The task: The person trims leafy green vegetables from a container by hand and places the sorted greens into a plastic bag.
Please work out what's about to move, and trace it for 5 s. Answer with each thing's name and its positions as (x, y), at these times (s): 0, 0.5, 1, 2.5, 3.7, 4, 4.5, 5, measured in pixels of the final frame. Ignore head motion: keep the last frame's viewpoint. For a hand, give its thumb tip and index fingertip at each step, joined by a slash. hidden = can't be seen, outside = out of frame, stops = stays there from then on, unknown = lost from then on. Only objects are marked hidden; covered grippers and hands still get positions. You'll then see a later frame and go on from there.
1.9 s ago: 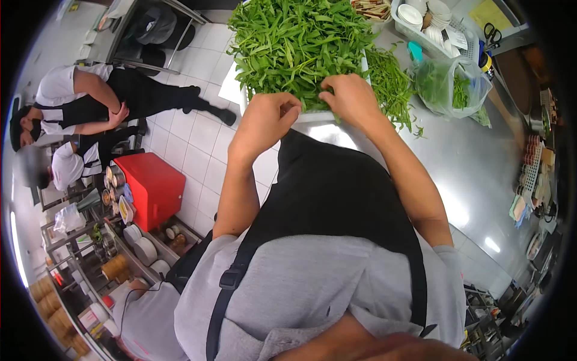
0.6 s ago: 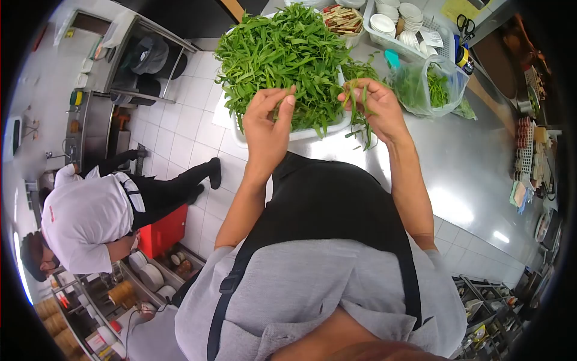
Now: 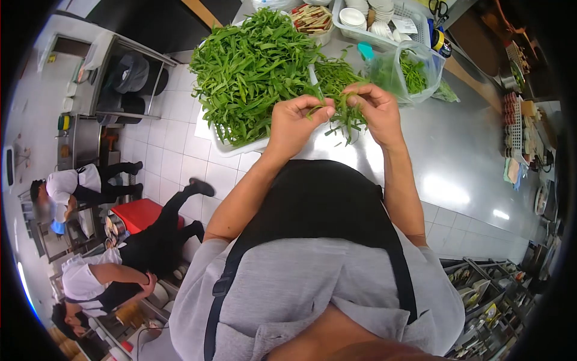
leafy green sprig: (337, 103) (356, 97) (357, 105) hidden hidden hidden hidden hidden
thin-stemmed green sprig: hidden hidden hidden hidden (286, 86) (302, 83) (270, 79) (240, 100)
left hand: (330, 110)/(330, 103) (345, 102)/(343, 101) (354, 118)/(353, 113) (265, 131)/(264, 128) (271, 76)/(273, 74) (297, 85)/(296, 81) (264, 80)/(268, 78) (241, 91)/(236, 86)
right hand: (351, 98)/(347, 90) (376, 93)/(374, 90) (359, 106)/(365, 101) (280, 118)/(287, 114) (309, 81)/(308, 78) (308, 82)/(308, 85) (353, 88)/(355, 80) (295, 104)/(297, 99)

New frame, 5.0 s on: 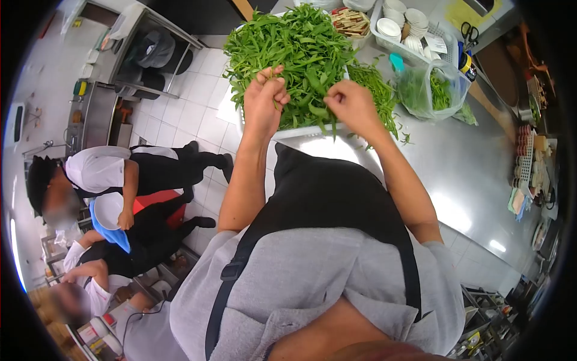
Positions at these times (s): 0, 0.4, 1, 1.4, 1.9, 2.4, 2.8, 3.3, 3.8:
thin-stemmed green sprig: (278, 86) (274, 83) (267, 79) (284, 65) (314, 67) hidden hidden hidden hidden
long-leaved green sprig: hidden (357, 50) (362, 37) (321, 46) (340, 52) (367, 62) (373, 68) (426, 88) (435, 80)
left hand: (280, 77)/(276, 72) (307, 87)/(303, 82) (309, 79)/(306, 66) (330, 61)/(332, 60) (348, 67)/(355, 66) (369, 80)/(371, 84) (363, 72)/(375, 72) (413, 92)/(412, 70) (435, 71)/(429, 67)
right hand: (328, 100)/(331, 96) (354, 56)/(355, 59) (367, 24)/(365, 27) (351, 50)/(349, 49) (369, 86)/(365, 87) (371, 92)/(372, 82) (375, 93)/(374, 84) (430, 91)/(429, 87) (443, 91)/(441, 84)

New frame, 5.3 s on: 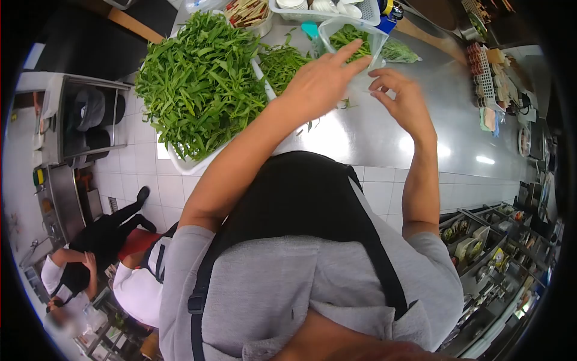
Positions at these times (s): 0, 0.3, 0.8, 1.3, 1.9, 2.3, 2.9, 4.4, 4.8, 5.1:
left hand: (341, 78)/(356, 66) (330, 92)/(338, 89) (326, 98)/(335, 93) (333, 87)/(335, 83) (350, 81)/(353, 72) (370, 73)/(375, 66) (377, 58)/(373, 56) (179, 85)/(180, 74) (242, 130)/(246, 125) (245, 133)/(255, 121)
right hand: (377, 94)/(376, 87) (389, 81)/(390, 69) (357, 63)/(352, 47) (363, 68)/(357, 60) (375, 57)/(375, 53) (386, 47)/(385, 48) (392, 48)/(390, 48) (321, 105)/(319, 100) (255, 100)/(260, 98) (255, 99)/(257, 94)

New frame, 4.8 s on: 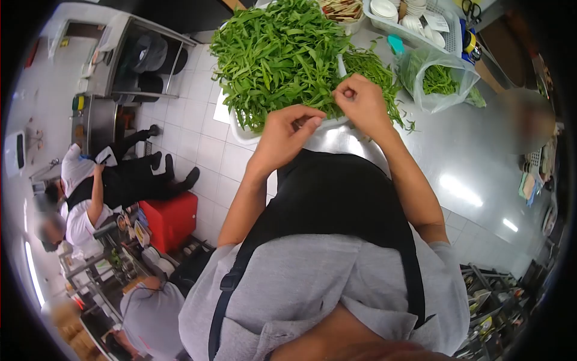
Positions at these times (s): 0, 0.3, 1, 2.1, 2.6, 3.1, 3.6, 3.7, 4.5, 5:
leafy green sprig: hidden hidden (393, 81) (462, 94) (442, 79) hidden hidden hidden hidden hidden
left hand: (317, 121)/(321, 117) (319, 124)/(331, 116) (345, 92)/(345, 86) (390, 98)/(393, 91) (272, 99)/(276, 90) (299, 118)/(299, 116) (269, 83)/(277, 86) (262, 74)/(271, 78) (265, 62)/(261, 58) (260, 68)/(245, 60)
right hand: (336, 96)/(340, 95) (336, 95)/(339, 91) (390, 87)/(384, 88) (456, 91)/(458, 82) (443, 81)/(446, 72) (339, 120)/(337, 114) (295, 102)/(291, 69) (300, 91)/(307, 50) (298, 41)/(298, 14) (287, 49)/(286, 46)

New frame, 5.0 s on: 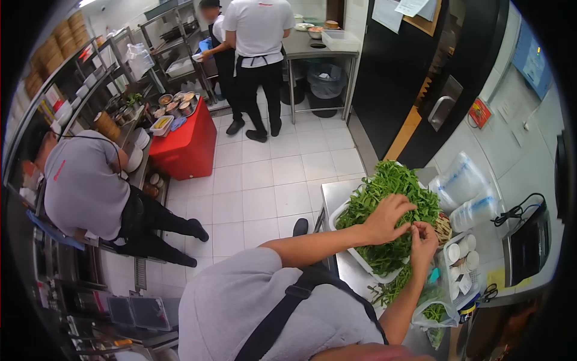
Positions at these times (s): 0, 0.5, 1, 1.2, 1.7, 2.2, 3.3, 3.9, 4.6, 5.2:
small bunch of green sprigs: hidden hidden (399, 240) (395, 243) (394, 241) (389, 239) (453, 253) (424, 265) (414, 241) (430, 257)
left hand: (406, 223)/(408, 212) (396, 230)/(397, 224) (399, 233)/(400, 232) (396, 240)/(397, 239) (391, 240)/(391, 236) (386, 234)/(387, 233) (379, 232)/(379, 230) (404, 224)/(402, 220) (403, 238)/(403, 236) (394, 233)/(390, 230)
right hand: (415, 227)/(416, 225) (452, 238)/(455, 233) (400, 244)/(401, 239) (394, 244)/(393, 240) (392, 244)/(393, 242) (389, 241)/(389, 240) (441, 254)/(443, 250) (413, 260)/(417, 254) (407, 237)/(406, 232) (421, 255)/(419, 251)

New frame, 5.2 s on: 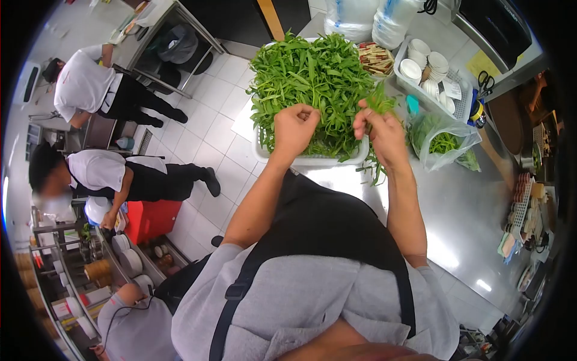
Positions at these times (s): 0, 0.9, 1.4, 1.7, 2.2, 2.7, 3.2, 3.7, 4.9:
small bunch of green sprigs: (378, 103) (336, 102) (371, 97) (381, 107) (478, 166) (441, 131) hidden hidden hidden
left hand: (317, 112)/(312, 113) (308, 94)/(304, 95) (338, 100)/(341, 97) (360, 117)/(362, 110) (438, 141)/(444, 130) (448, 129)/(459, 113) (447, 130)/(464, 114) (311, 97)/(316, 83) (332, 140)/(332, 136)
right hand: (365, 109)/(359, 108) (333, 104)/(343, 106) (369, 100)/(362, 99) (382, 112)/(377, 104) (474, 159)/(467, 151) (438, 148)/(438, 147) (428, 133)/(429, 127) (436, 172)/(434, 161) (375, 132)/(373, 124)

